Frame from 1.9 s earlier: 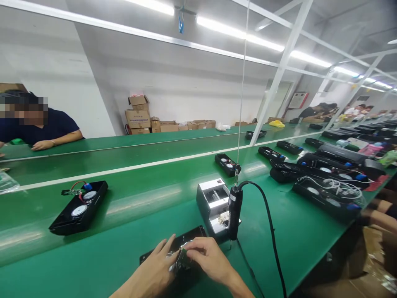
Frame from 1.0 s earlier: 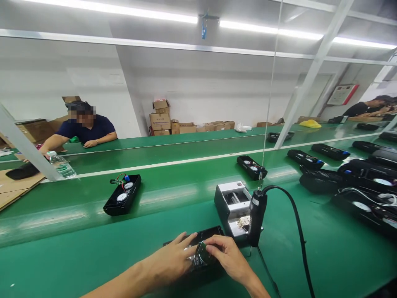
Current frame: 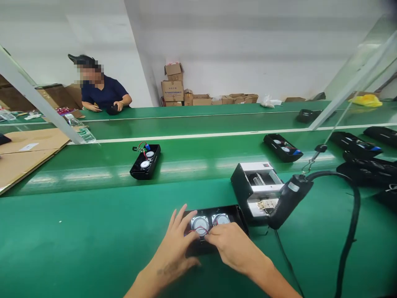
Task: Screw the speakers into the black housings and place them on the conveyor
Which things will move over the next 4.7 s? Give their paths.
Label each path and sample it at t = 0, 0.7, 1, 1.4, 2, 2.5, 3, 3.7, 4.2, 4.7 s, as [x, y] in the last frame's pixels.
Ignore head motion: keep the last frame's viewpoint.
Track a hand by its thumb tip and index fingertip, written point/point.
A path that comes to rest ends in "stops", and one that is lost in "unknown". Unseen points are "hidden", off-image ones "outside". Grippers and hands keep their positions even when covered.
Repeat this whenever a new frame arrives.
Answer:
black corded electric screwdriver: [290, 201] [290, 201] [290, 201] [290, 201] [290, 201] [287, 200] [355, 210] [258, 221] [235, 227] [228, 232]
black housing with two speakers: [212, 227] [215, 231] [215, 219] [211, 215] [212, 215] [213, 226] [211, 226] [214, 226] [212, 224] [210, 223]
left hand: [197, 264]/[196, 239] [206, 250]/[206, 243] [205, 242]/[201, 228] [200, 234]/[195, 226] [202, 234]/[195, 226] [194, 242]/[199, 243] [194, 239]/[196, 241] [202, 243]/[204, 243] [203, 241]/[208, 240] [202, 239]/[207, 234]
right hand: [215, 240]/[205, 247] [216, 254]/[204, 247] [212, 231]/[203, 228] [204, 231]/[202, 227] [206, 229]/[204, 229] [279, 207]/[293, 199] [296, 198]/[312, 192] [221, 221]/[231, 203] [203, 228]/[205, 221] [202, 231]/[206, 220]

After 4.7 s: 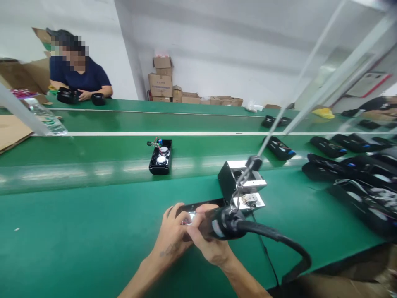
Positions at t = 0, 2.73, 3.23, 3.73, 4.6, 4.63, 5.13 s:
black corded electric screwdriver: [218, 224] hidden hidden hidden [266, 197] stops
black housing with two speakers: [198, 218] hidden [148, 156] stops
black housing with two speakers: [161, 156] hidden hidden [163, 206] [173, 234] [172, 236] [182, 220]

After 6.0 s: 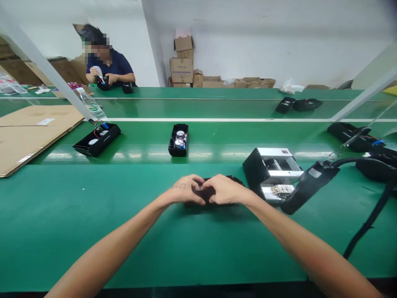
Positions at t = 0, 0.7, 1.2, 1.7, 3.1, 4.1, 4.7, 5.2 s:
black corded electric screwdriver: [309, 187] [309, 187] [309, 187] [309, 187] [393, 188] [248, 194] [260, 177] [268, 165]
black housing with two speakers: [214, 191] [212, 190] [214, 190] [214, 191] [218, 202] stops
left hand: [204, 204]/[196, 199] [204, 203]/[196, 197] [205, 205]/[197, 198] [204, 205]/[197, 198] [202, 211]/[203, 213] [212, 214]/[216, 213] [208, 209]/[217, 202] [223, 216]/[225, 210]
right hand: [212, 202]/[204, 196] [208, 203]/[209, 197] [207, 203]/[207, 198] [208, 203]/[208, 199] [329, 175]/[349, 174] [218, 195]/[224, 185] unknown

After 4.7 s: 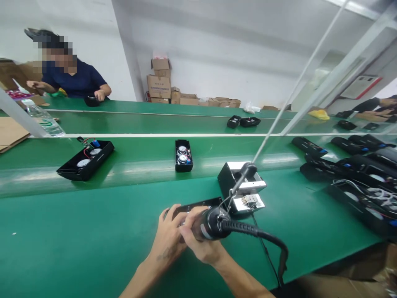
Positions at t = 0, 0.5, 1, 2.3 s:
black corded electric screwdriver: [228, 194] [233, 181] hidden [262, 208]
left hand: [187, 231]/[195, 221] [202, 236]/[204, 229] [200, 232]/[203, 231] [206, 232]/[203, 235]

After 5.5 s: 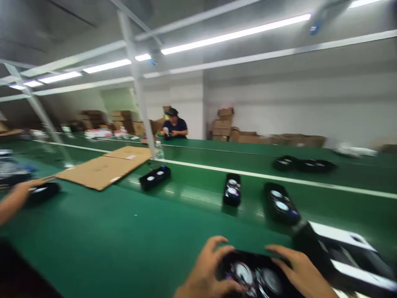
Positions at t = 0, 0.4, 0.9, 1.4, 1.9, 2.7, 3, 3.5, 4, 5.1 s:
black housing with two speakers: [254, 277] [267, 278] [265, 272] [266, 270] [269, 265] [264, 264] [263, 263] [267, 265] [271, 279] [270, 278]
left hand: outside/[236, 251] outside/[240, 259] outside/[244, 280] outside [247, 290]/[240, 275] [247, 281]/[240, 259] [247, 280]/[240, 258] [248, 289]/[237, 272] [239, 294]/outside [239, 292]/[241, 296]
right hand: [269, 255]/[271, 250] outside/[247, 294] outside outside [259, 297]/[252, 277] [252, 288]/[251, 273] [252, 286]/[250, 270] [254, 288]/[248, 280] outside outside/[361, 294]

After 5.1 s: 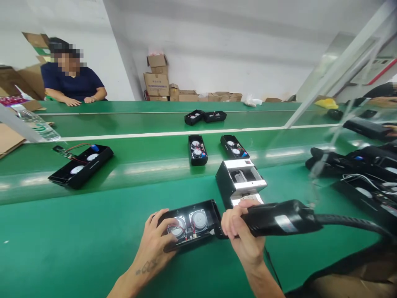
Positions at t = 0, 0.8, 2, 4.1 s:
black corded electric screwdriver: [276, 220] [241, 233] [236, 211] [258, 190]
black housing with two speakers: [189, 225] [190, 225] [195, 219] [254, 147]
black housing with two speakers: [82, 166] [82, 166] [82, 166] [104, 162]
left hand: [175, 240]/[176, 243] [176, 241]/[176, 243] [184, 240]/[186, 238] [117, 176]/[108, 172]
right hand: [237, 215]/[243, 206] [203, 227]/[210, 225] [198, 217]/[205, 205] unknown

